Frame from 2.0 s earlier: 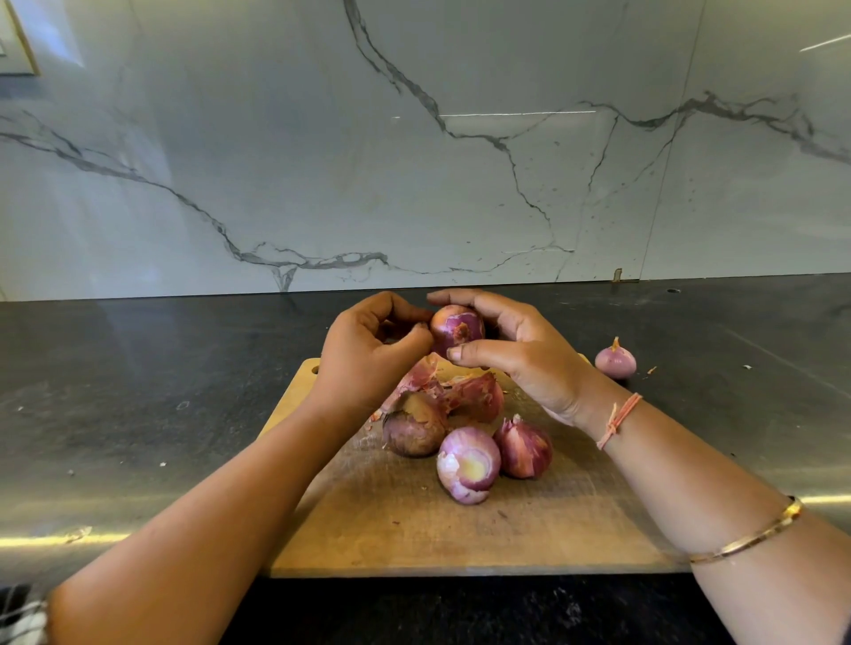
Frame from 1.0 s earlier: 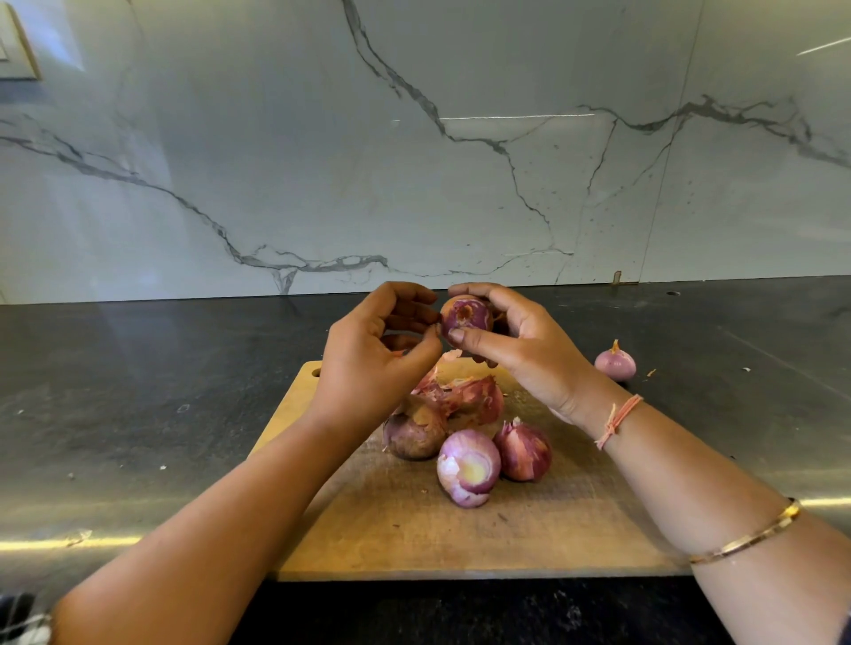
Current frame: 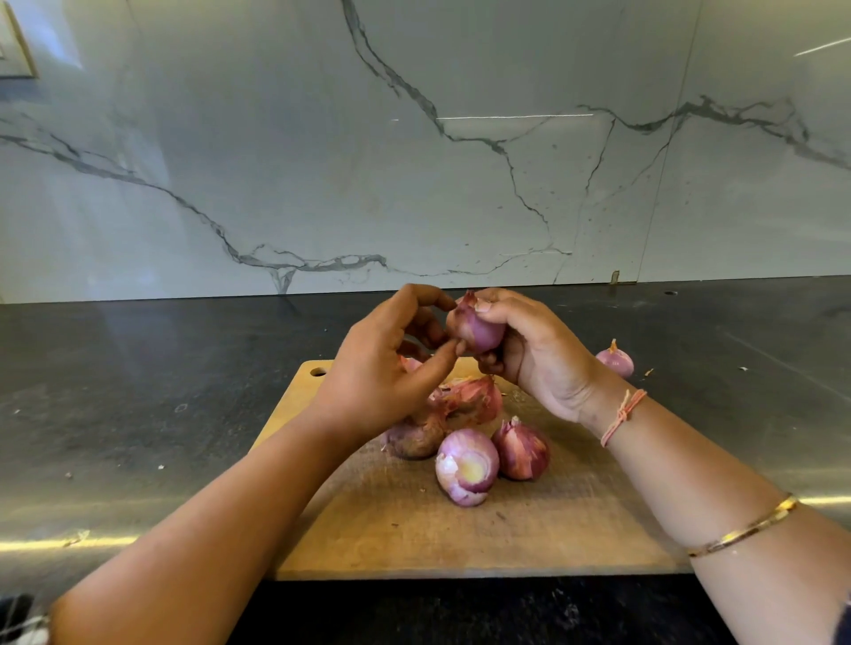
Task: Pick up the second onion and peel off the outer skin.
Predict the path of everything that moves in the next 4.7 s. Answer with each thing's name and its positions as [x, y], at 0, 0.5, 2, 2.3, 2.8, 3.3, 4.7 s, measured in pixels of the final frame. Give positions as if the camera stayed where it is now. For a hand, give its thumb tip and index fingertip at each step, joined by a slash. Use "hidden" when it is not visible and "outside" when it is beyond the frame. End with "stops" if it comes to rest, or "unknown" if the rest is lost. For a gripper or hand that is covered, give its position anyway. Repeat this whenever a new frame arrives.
small red onion: [476, 326] [478, 329] [474, 326] [474, 325] [474, 326] [474, 326] [448, 331]
left hand: [463, 345]/[454, 306] [464, 344]/[469, 312] [463, 340]/[473, 305] [457, 341]/[465, 318] [454, 339]/[470, 306] [458, 338]/[466, 317] [415, 326]/[436, 312]
right hand: [472, 312]/[458, 314] [467, 299]/[454, 318] [469, 289]/[454, 331] [470, 287]/[452, 334] [473, 281]/[447, 337] [472, 280]/[452, 342] [452, 329]/[431, 308]

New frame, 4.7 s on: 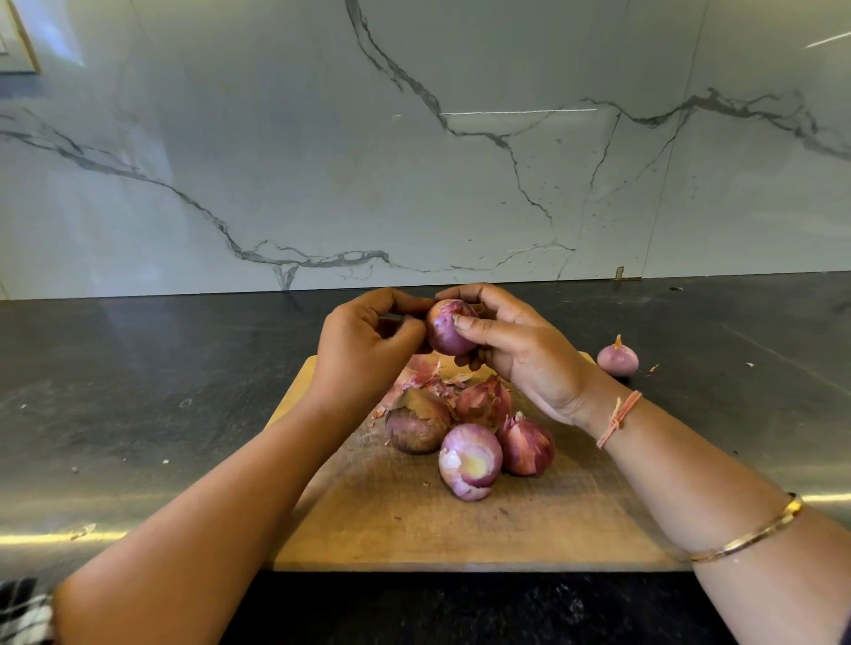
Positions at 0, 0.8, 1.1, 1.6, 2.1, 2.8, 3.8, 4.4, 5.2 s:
small red onion: [452, 326] [455, 323] [457, 320] [461, 309] [471, 318] [471, 318] [476, 329] [474, 318] [484, 323]
left hand: [419, 321]/[440, 307] [438, 321]/[441, 304] [440, 324]/[445, 301] [435, 316]/[444, 287] [486, 348]/[462, 295] [472, 345]/[463, 296] [474, 333]/[471, 309] [468, 321]/[455, 311] [473, 339]/[474, 296]
right hand: [456, 324]/[435, 303] [441, 340]/[439, 277] [440, 344]/[433, 292] [448, 328]/[442, 274] [478, 294]/[441, 315] [477, 278]/[450, 332] [480, 280]/[500, 343] [468, 266]/[450, 335] [478, 270]/[456, 337]

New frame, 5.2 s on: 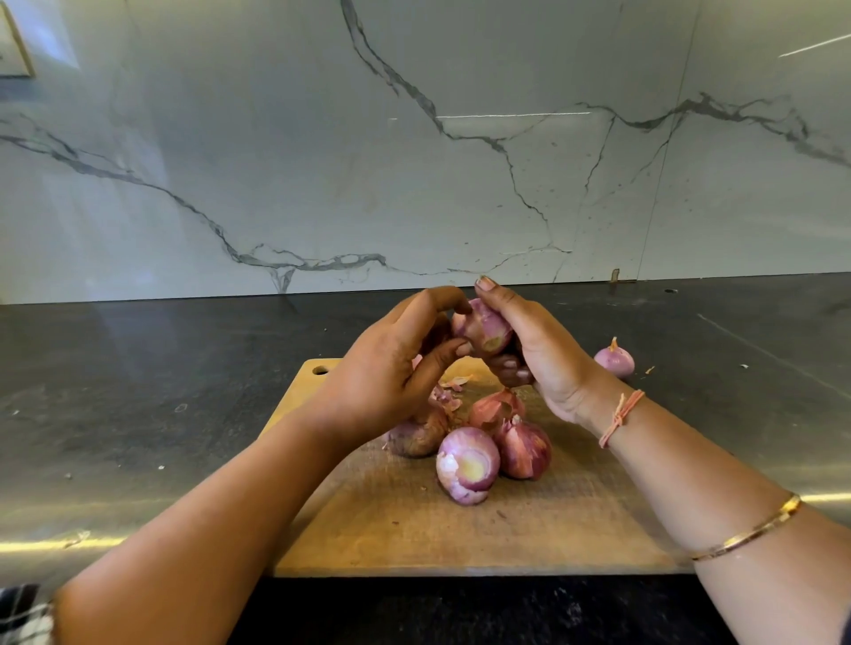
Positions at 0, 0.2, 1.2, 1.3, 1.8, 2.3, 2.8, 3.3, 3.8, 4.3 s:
small red onion: [481, 327] [485, 326] [487, 336] [486, 338] [486, 334] [487, 329] [469, 312] [461, 315] [470, 309] [459, 318]
left hand: [470, 343]/[471, 300] [469, 340]/[471, 310] [462, 349]/[483, 313] [464, 349]/[481, 320] [458, 350]/[486, 320] [472, 349]/[476, 326] [453, 323]/[441, 296] [437, 319]/[431, 290] [427, 312]/[432, 293] [442, 320]/[423, 288]
right hand: [475, 274]/[453, 340] [473, 272]/[474, 344] [475, 283]/[476, 347] [474, 282]/[476, 349] [475, 281]/[475, 346] [479, 271]/[460, 326] [470, 281]/[447, 304] [465, 296]/[457, 302] [472, 289]/[463, 299] [453, 294]/[450, 305]

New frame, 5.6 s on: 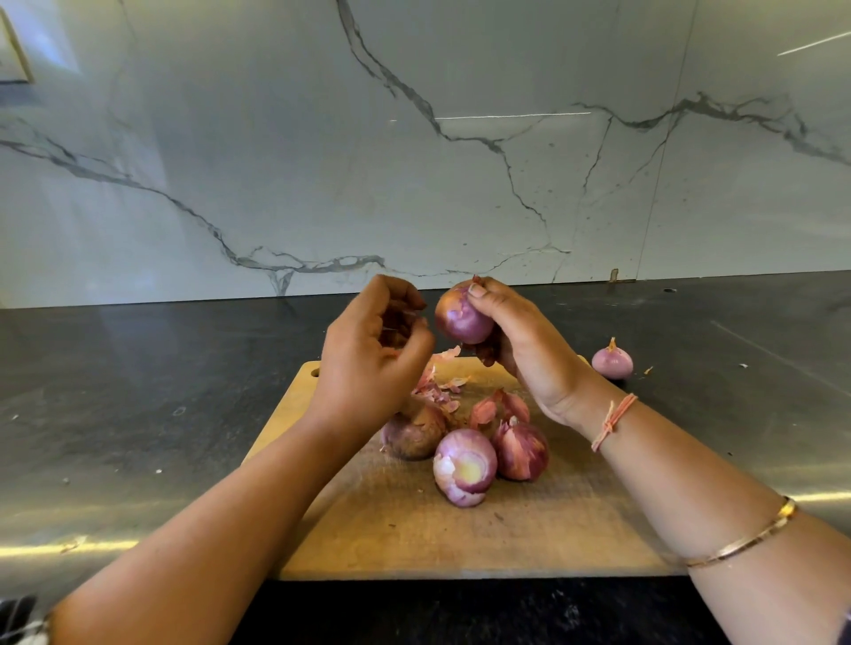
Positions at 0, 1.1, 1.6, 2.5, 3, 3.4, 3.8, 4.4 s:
small red onion: [464, 314] [481, 340] [484, 339] [483, 346] [481, 344] [483, 343] [477, 322] [451, 322]
left hand: [429, 317]/[428, 303] [478, 365]/[487, 317] [473, 360]/[481, 332] [467, 366]/[483, 324] [480, 363]/[466, 311] [484, 352]/[475, 314] [467, 343]/[451, 317] [442, 332]/[444, 293]
right hand: [465, 293]/[443, 308] [470, 286]/[475, 356] [479, 282]/[482, 342] [466, 293]/[460, 347] [463, 292]/[459, 352] [471, 293]/[467, 350] [465, 269]/[456, 328] [436, 351]/[419, 283]

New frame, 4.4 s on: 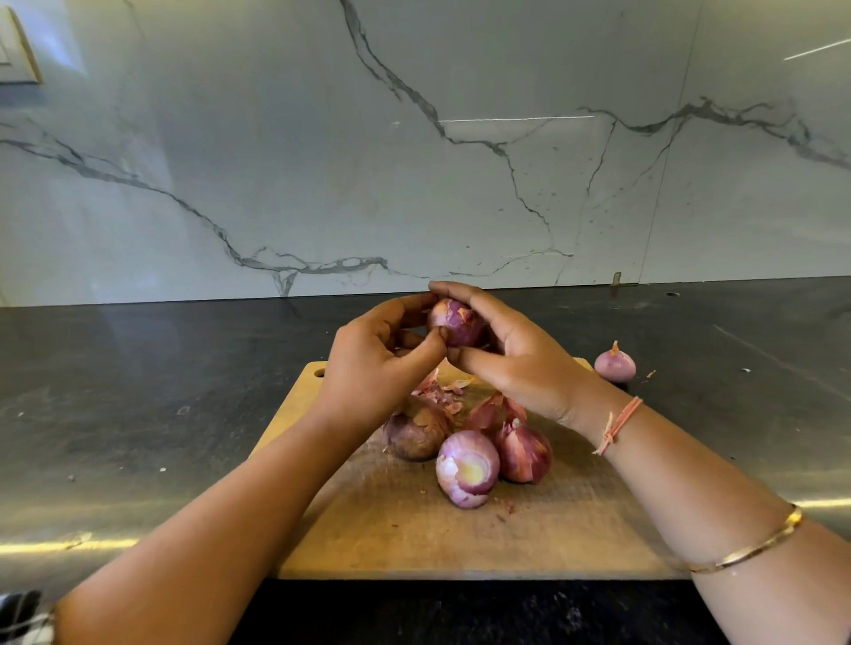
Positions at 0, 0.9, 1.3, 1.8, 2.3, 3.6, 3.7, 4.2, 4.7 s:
small red onion: [455, 323] [452, 336] [448, 339] [451, 336] [453, 336] [449, 341] [449, 341] [453, 342] [450, 336]
left hand: [447, 333]/[448, 295] [449, 344]/[459, 317] [416, 341]/[445, 317] [426, 334]/[446, 313] [443, 341]/[450, 309] [418, 331]/[440, 310] [418, 332]/[439, 309] [436, 341]/[441, 314] [413, 329]/[432, 303]
right hand: [440, 352]/[424, 284] [433, 357]/[431, 296] [434, 359]/[421, 301] [433, 361]/[421, 304] [440, 364]/[428, 295] [438, 370]/[424, 296] [440, 370]/[422, 299] [446, 371]/[426, 299] [440, 366]/[425, 295]

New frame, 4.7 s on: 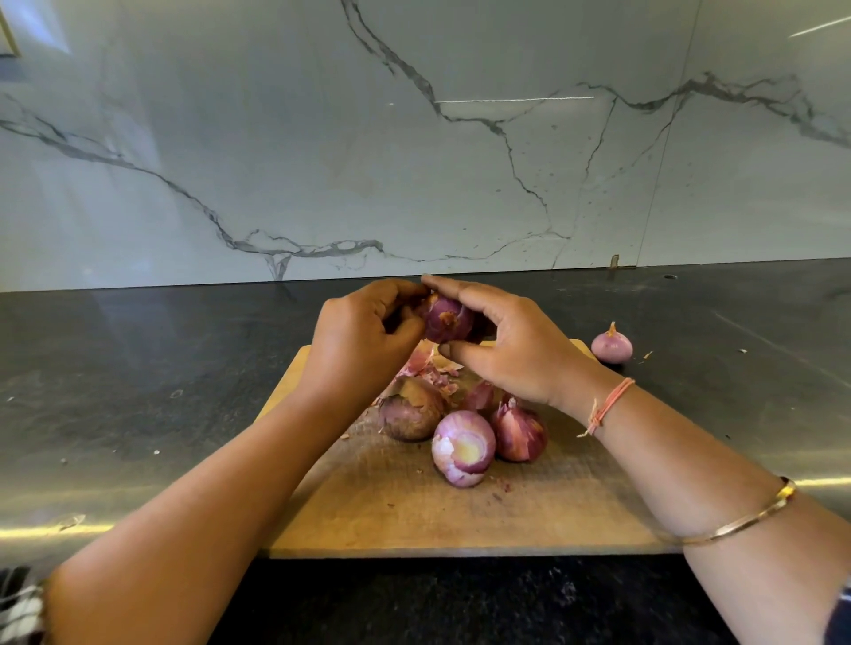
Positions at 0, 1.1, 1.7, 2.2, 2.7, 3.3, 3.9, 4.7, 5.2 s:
small red onion: [445, 317] [450, 315] [455, 301] [446, 308] [443, 314] [447, 312] [445, 313] [459, 302] [449, 311]
left hand: [408, 310]/[427, 284] [440, 317]/[440, 303] [438, 306]/[435, 279] [433, 321]/[435, 279] [420, 321]/[427, 287] [429, 320]/[449, 290] [427, 321]/[437, 300] [440, 312]/[454, 295] [435, 323]/[447, 307]
right hand: [436, 348]/[420, 275] [434, 340]/[425, 278] [437, 330]/[435, 265] [436, 334]/[423, 275] [434, 340]/[418, 282] [436, 336]/[428, 286] [434, 340]/[426, 291] [437, 327]/[451, 284] [424, 344]/[422, 292]

